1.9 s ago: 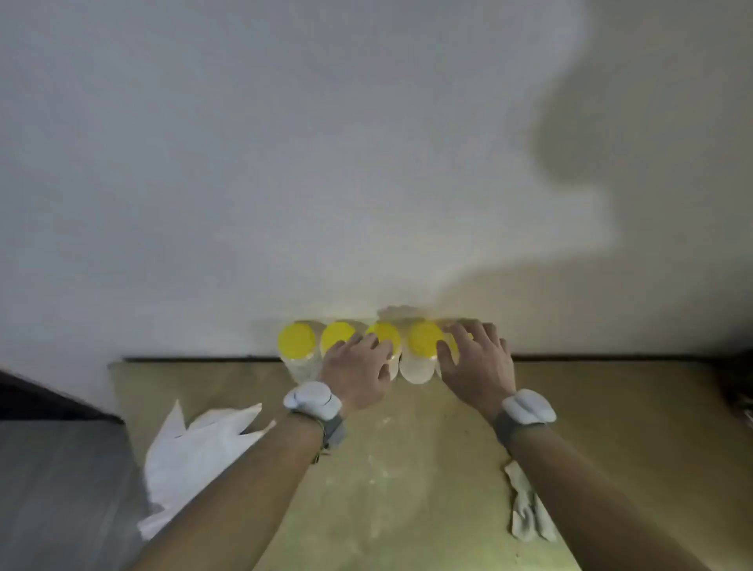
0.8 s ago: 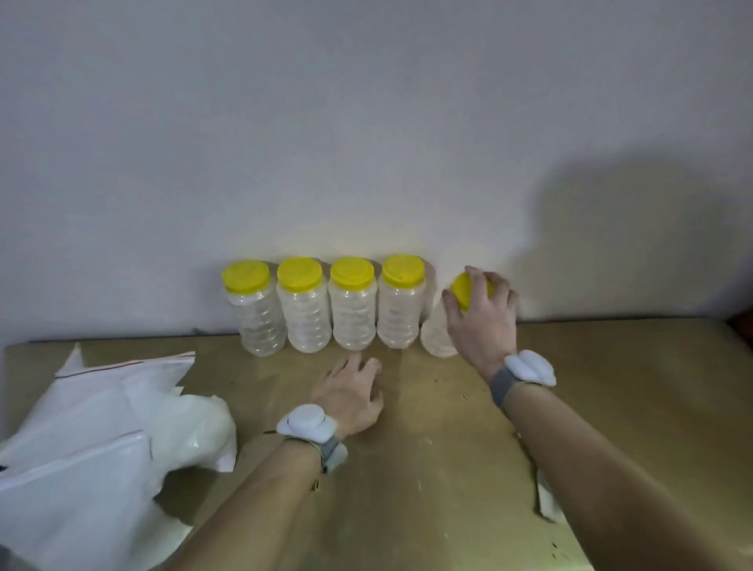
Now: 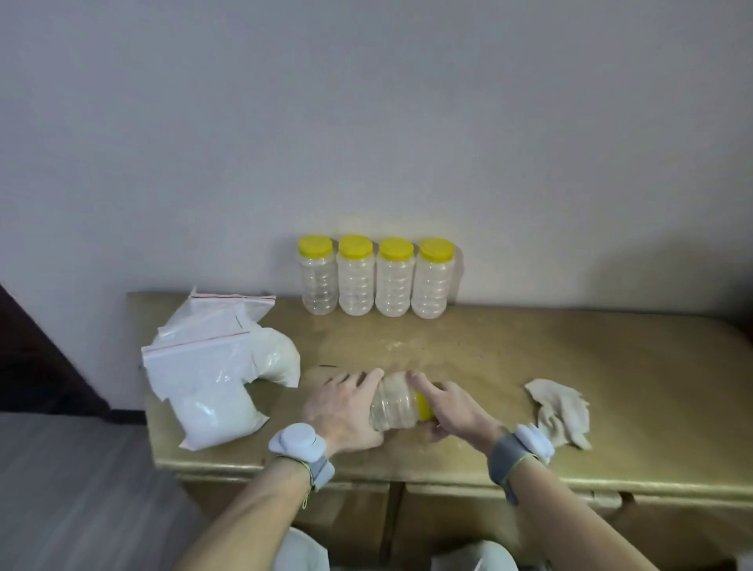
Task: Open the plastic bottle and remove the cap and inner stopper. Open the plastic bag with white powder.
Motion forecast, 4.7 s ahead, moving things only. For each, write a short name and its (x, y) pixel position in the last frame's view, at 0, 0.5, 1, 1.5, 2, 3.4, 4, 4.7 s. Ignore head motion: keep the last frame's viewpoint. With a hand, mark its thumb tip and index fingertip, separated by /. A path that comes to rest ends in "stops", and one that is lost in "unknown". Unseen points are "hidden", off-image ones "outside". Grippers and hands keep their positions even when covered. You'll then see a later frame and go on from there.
clear plastic bottle: (382, 404) (375, 400) (375, 402) (384, 403) (384, 404) (402, 358) (417, 359) (418, 357)
yellow bottle cap: (422, 404) (419, 399) (419, 396) (459, 395) stops
translucent inner stopper: hidden hidden hidden (421, 398) (423, 399) (489, 374) stops
left hand: (380, 429)/(381, 373) (382, 424)/(377, 368) (381, 425)/(378, 371) (385, 425)/(381, 374) (383, 428)/(380, 374) (428, 374)/(384, 337) (434, 395)/(397, 351) (229, 364)/(230, 326)
right hand: (406, 371)/(415, 412) (403, 373)/(410, 397) (404, 397)/(407, 384) (443, 411)/(470, 386) (432, 399)/(431, 410) (498, 386)/(494, 389) (496, 386)/(503, 381) (301, 436)/(314, 429)

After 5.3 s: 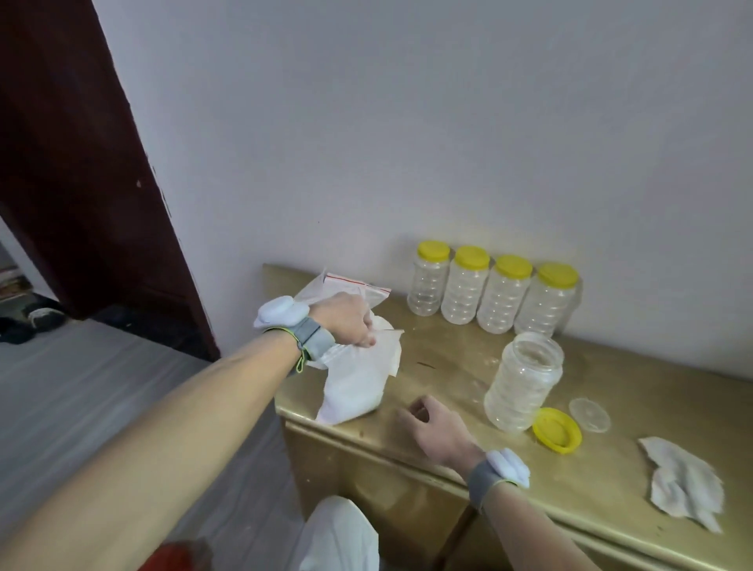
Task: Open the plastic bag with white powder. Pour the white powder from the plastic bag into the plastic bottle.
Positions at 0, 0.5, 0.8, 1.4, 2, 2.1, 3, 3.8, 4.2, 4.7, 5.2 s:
zip bag of white powder: (356, 374) (439, 396) (444, 397) (444, 400) (443, 396) (443, 397) (431, 395) (437, 387) (450, 397) (446, 394) (517, 270)
left hand: (370, 338)/(365, 341) (460, 367)/(457, 367) (481, 368)/(474, 374) (486, 367)/(476, 380) (466, 372)/(467, 376) (462, 371)/(463, 374) (432, 354)/(425, 351) (400, 372)/(399, 340) (482, 396)/(439, 327) (461, 351)/(457, 366) (533, 208)/(530, 217)
right hand: (397, 407)/(408, 417) (471, 390)/(470, 393) (478, 387)/(484, 393) (484, 397)/(479, 408) (474, 387)/(482, 396) (476, 387)/(483, 394) (459, 366)/(464, 370) (487, 372)/(479, 393) (467, 429)/(466, 433) (466, 432)/(464, 435) (538, 283)/(479, 291)

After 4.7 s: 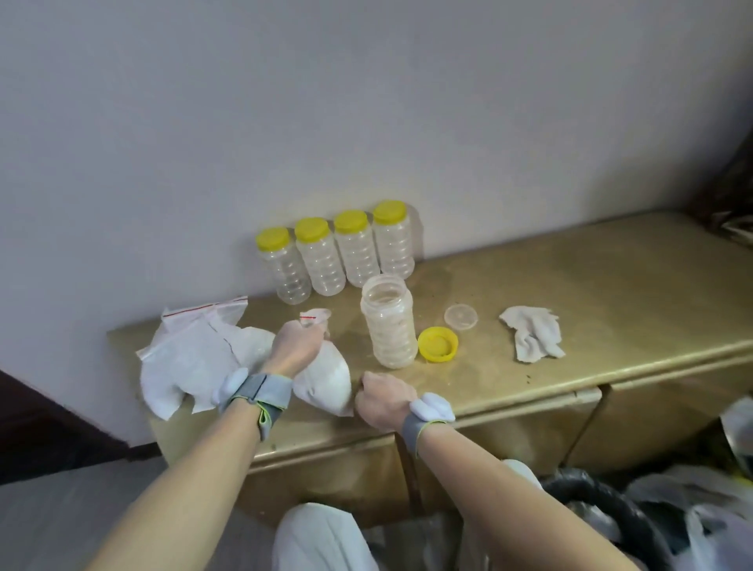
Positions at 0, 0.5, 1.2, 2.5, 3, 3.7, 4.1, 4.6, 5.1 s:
zip bag of white powder: (322, 371) (302, 235) (421, 235) (386, 255) (385, 252) (403, 253) (379, 257) (381, 260) (380, 264)
left hand: (326, 323)/(328, 338) (295, 169)/(289, 180) (387, 251)/(382, 263) (394, 295)/(379, 299) (400, 295)/(376, 273) (409, 275)/(396, 275) (401, 288)/(390, 280) (399, 287)/(389, 281) (404, 283)/(391, 282)
right hand: (364, 390)/(367, 392) (341, 235)/(299, 266) (426, 216)/(433, 221) (385, 245)/(387, 217) (386, 243)/(386, 216) (405, 240)/(406, 227) (381, 249)/(379, 235) (393, 242)/(384, 232) (394, 242)/(386, 241)

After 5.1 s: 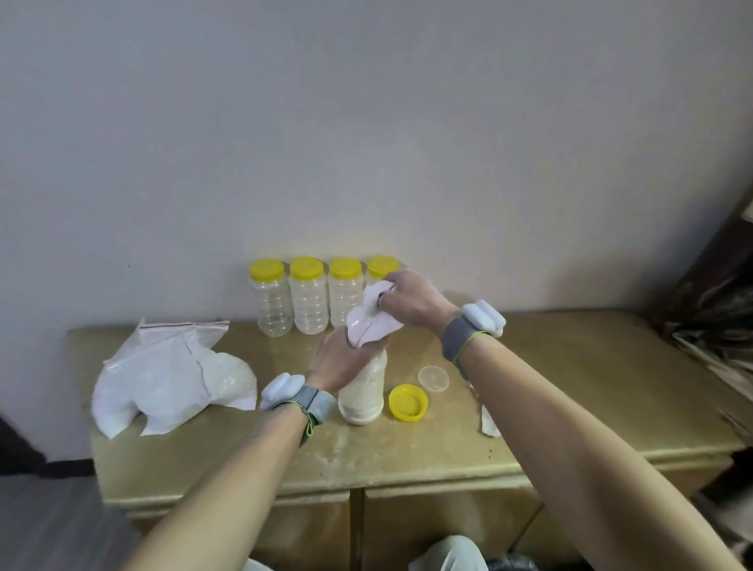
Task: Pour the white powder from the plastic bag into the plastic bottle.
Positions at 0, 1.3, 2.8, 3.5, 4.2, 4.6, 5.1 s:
left hand: (389, 338)/(376, 334) (382, 344)/(371, 339) (386, 354)/(372, 331) (359, 297)/(365, 299) (349, 288)/(342, 296) (333, 293)/(331, 291) (352, 323)/(343, 317)
right hand: (386, 298)/(379, 294) (353, 278)/(364, 291) (384, 289)/(383, 277) (393, 290)/(384, 284) (399, 289)/(397, 298) (394, 280)/(390, 279) (387, 306)/(384, 303)

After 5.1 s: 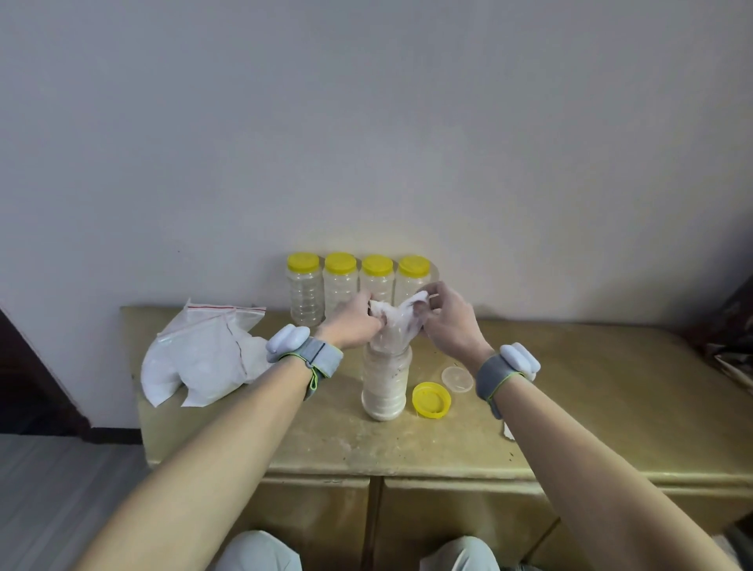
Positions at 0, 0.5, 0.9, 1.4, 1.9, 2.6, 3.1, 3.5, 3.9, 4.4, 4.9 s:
left hand: (383, 316)/(375, 310) (384, 311)/(374, 310) (374, 301)/(369, 303) (362, 293)/(361, 296) (363, 286)/(359, 288) (387, 302)/(376, 290) (400, 344)/(378, 310) (418, 342)/(391, 328) (413, 339)/(379, 318) (415, 336)/(387, 322) (411, 334)/(398, 334)
right hand: (419, 303)/(415, 299) (425, 296)/(422, 293) (428, 299)/(426, 295) (423, 296)/(422, 295) (429, 287)/(429, 293) (408, 296)/(409, 297) (402, 293)/(405, 296) (407, 287)/(413, 293) (406, 282)/(410, 287) (407, 280)/(406, 287) (413, 274)/(396, 280)

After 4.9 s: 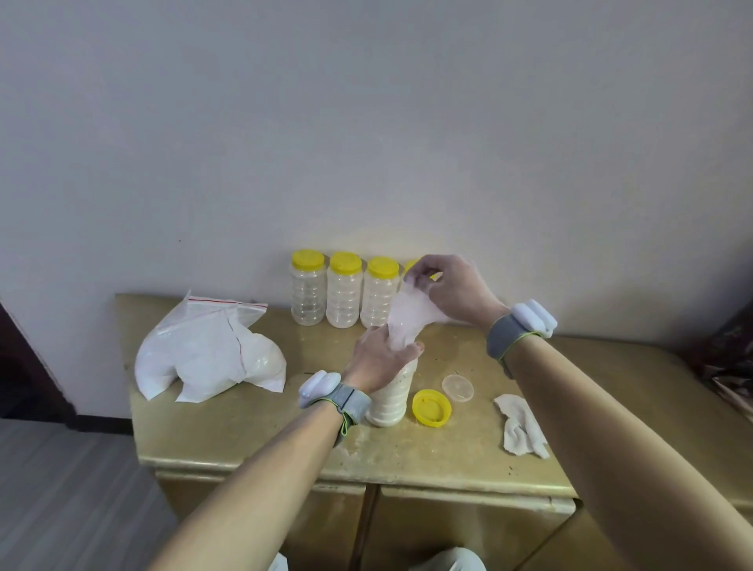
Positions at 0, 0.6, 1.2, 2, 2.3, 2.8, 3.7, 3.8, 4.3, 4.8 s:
zip bag of white powder: (411, 314) (410, 321) (407, 332) (402, 324) (401, 315) (398, 312) (393, 317) (392, 320) (398, 320) (401, 323)
left hand: (418, 340)/(404, 339) (409, 339)/(397, 348) (423, 347)/(398, 329) (420, 362)/(406, 341) (424, 364)/(406, 337) (389, 317)/(378, 318) (373, 296)/(370, 298) (375, 296)/(371, 297) (381, 294)/(379, 292) (417, 344)/(395, 320)
right hand: (425, 280)/(408, 286) (434, 322)/(410, 308) (409, 306)/(411, 313) (411, 297)/(407, 300) (409, 282)/(414, 283) (403, 310)/(417, 306) (416, 305)/(426, 315) (410, 307)/(426, 320) (416, 312)/(419, 299) (405, 291)/(422, 308)

